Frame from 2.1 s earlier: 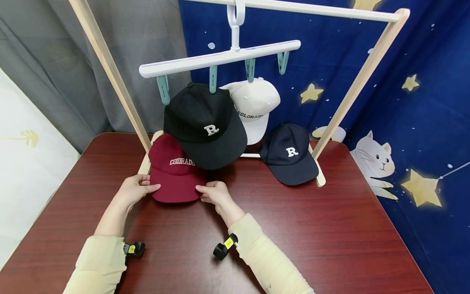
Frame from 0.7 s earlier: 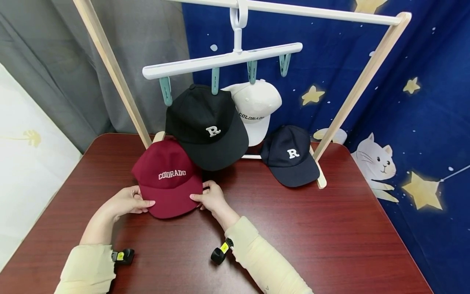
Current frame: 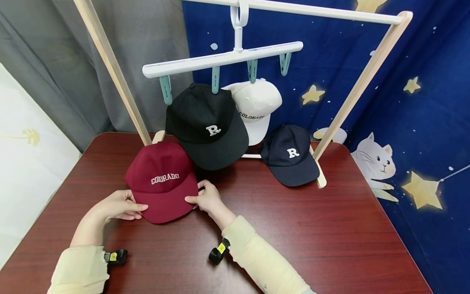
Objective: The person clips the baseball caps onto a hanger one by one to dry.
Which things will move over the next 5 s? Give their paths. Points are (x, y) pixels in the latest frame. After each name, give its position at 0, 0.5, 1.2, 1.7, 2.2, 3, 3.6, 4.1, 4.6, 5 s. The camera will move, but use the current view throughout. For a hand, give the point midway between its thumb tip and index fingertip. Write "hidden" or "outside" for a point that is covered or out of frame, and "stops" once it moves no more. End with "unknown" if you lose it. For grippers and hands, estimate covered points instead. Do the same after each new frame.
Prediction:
red baseball cap: (162, 182) (156, 184) (152, 185) (151, 181) (150, 177) (154, 165) (160, 158) (164, 156) (167, 154) (168, 152)
left hand: (137, 207) (132, 211) (132, 212) (130, 207) (127, 202) (128, 193) (134, 186) (138, 186) (141, 184) (143, 179)
right hand: (185, 195) (181, 198) (178, 197) (177, 196) (177, 193) (181, 185) (187, 177) (192, 174) (193, 173) (193, 170)

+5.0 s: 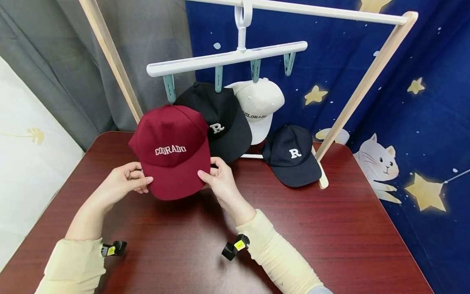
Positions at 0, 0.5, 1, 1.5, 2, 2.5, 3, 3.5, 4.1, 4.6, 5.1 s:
left hand: (146, 177) (144, 172) (137, 159) (129, 144) (132, 126) (144, 114) (148, 103) (156, 91) (163, 81) (165, 77) (164, 77)

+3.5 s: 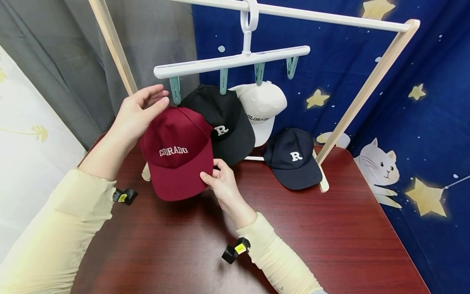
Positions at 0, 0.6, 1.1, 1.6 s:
left hand: (161, 93) (168, 82) (170, 79) (169, 78)

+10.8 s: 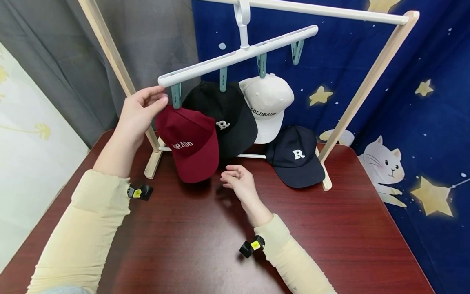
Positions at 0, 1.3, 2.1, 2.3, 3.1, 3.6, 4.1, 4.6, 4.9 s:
left hand: (161, 93) (173, 109) (229, 143) (238, 150) (250, 158) (260, 163) (269, 166) stops
right hand: (220, 172) (262, 169) (296, 164) (305, 163) (325, 159) (326, 161) (323, 162) (321, 163) (320, 164)

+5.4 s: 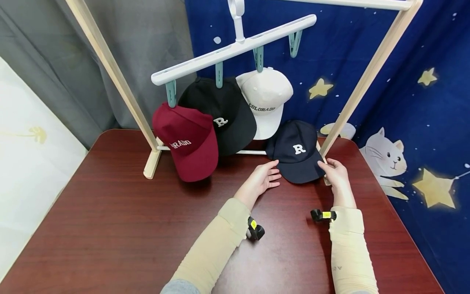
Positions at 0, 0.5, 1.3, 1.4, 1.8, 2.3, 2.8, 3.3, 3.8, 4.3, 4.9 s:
right hand: (320, 160) (319, 163) (319, 167) (320, 168) (318, 168) (315, 168) (315, 169) (317, 168) (318, 169) (320, 168) (323, 167)

